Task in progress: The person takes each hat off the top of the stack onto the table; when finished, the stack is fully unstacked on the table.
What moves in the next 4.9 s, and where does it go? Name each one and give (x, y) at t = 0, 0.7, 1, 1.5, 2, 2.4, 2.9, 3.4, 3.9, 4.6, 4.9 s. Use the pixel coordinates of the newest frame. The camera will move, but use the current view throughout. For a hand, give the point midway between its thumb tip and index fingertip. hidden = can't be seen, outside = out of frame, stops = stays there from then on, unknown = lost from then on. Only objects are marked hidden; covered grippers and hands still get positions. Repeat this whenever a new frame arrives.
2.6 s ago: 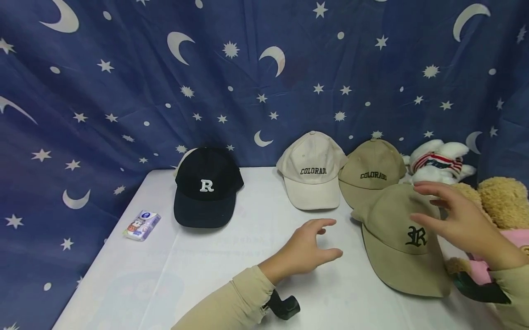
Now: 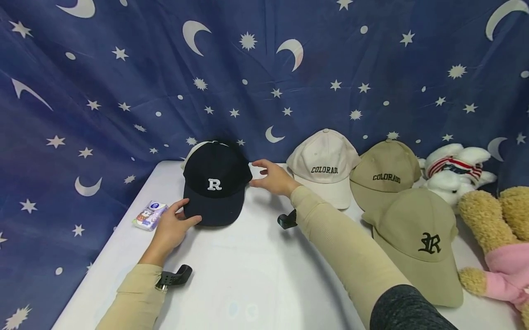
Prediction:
navy cap with white R: (215, 184) (214, 186) (214, 187) (218, 187) (232, 187) (249, 192) (273, 201) (306, 213) (321, 220) (340, 236) (345, 243)
left hand: (193, 208) (193, 210) (193, 210) (195, 206) (205, 207) (221, 213) (243, 222) (273, 235) (289, 244) (308, 263) (312, 270)
right hand: (250, 174) (243, 178) (243, 177) (248, 174) (263, 177) (279, 183) (305, 192) (337, 203) (351, 209) (366, 220) (371, 226)

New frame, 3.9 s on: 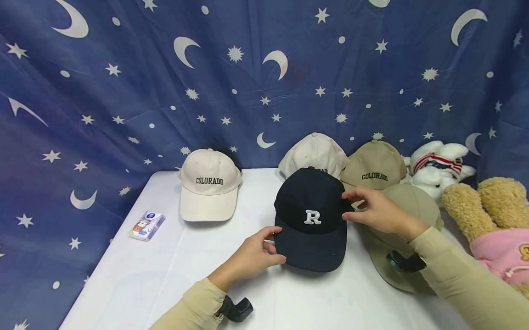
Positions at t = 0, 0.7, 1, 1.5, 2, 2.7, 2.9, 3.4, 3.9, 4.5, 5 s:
navy cap with white R: (312, 218) (331, 232) (336, 239) (331, 239) (327, 237) (343, 233) (341, 232) (339, 232) (343, 231) (339, 226) (339, 226)
left hand: (283, 245) (302, 262) (306, 268) (301, 267) (298, 261) (316, 259) (314, 260) (312, 255) (316, 255) (308, 248) (284, 233)
right hand: (341, 207) (356, 217) (361, 223) (356, 225) (351, 223) (365, 219) (362, 218) (357, 216) (359, 215) (362, 208) (357, 201)

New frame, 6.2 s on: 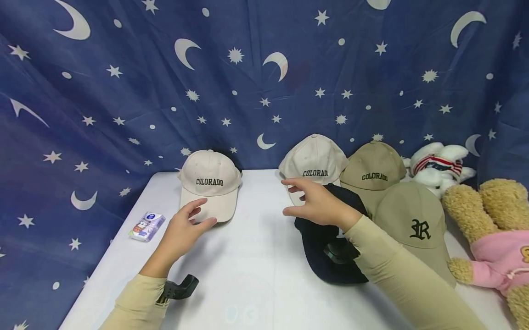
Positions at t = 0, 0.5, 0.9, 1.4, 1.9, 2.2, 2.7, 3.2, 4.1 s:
cream Colorado cap: (209, 185) (209, 185) (209, 185) (209, 185) (208, 187) (208, 187) (208, 188) (212, 186) (236, 187)
left hand: (210, 209) (192, 204) (189, 206) (193, 209) (193, 211) (193, 211) (193, 212) (195, 212) (214, 215)
right hand: (282, 196) (254, 192) (239, 190) (236, 185) (233, 180) (231, 179) (227, 180) (232, 175) (259, 174)

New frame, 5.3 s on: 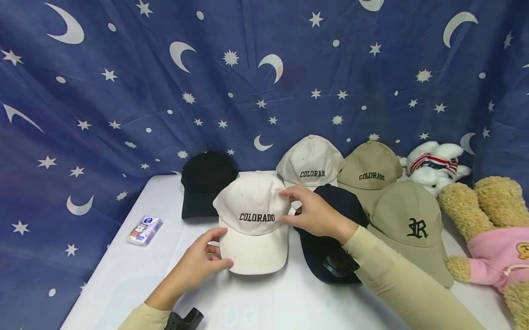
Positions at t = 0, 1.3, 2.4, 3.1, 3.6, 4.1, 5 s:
cream Colorado cap: (255, 222) (263, 254) (261, 259) (263, 256) (262, 249) stops
left hand: (230, 246) (236, 264) (233, 257) (234, 251) (233, 250) (243, 262) (231, 245)
right hand: (279, 207) (288, 237) (286, 236) (287, 235) (283, 231) (284, 229) (285, 220)

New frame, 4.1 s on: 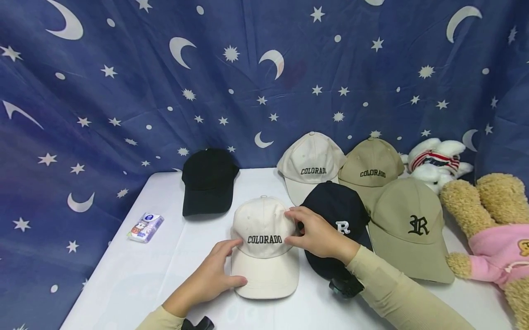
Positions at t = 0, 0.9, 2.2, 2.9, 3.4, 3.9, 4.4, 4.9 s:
plain black cap: (209, 182) (209, 182) (209, 182) hidden hidden (237, 179) (245, 177) (251, 176)
left hand: (244, 259) (232, 242) (193, 201) unknown
right hand: (285, 226) (286, 217) (280, 214) stops

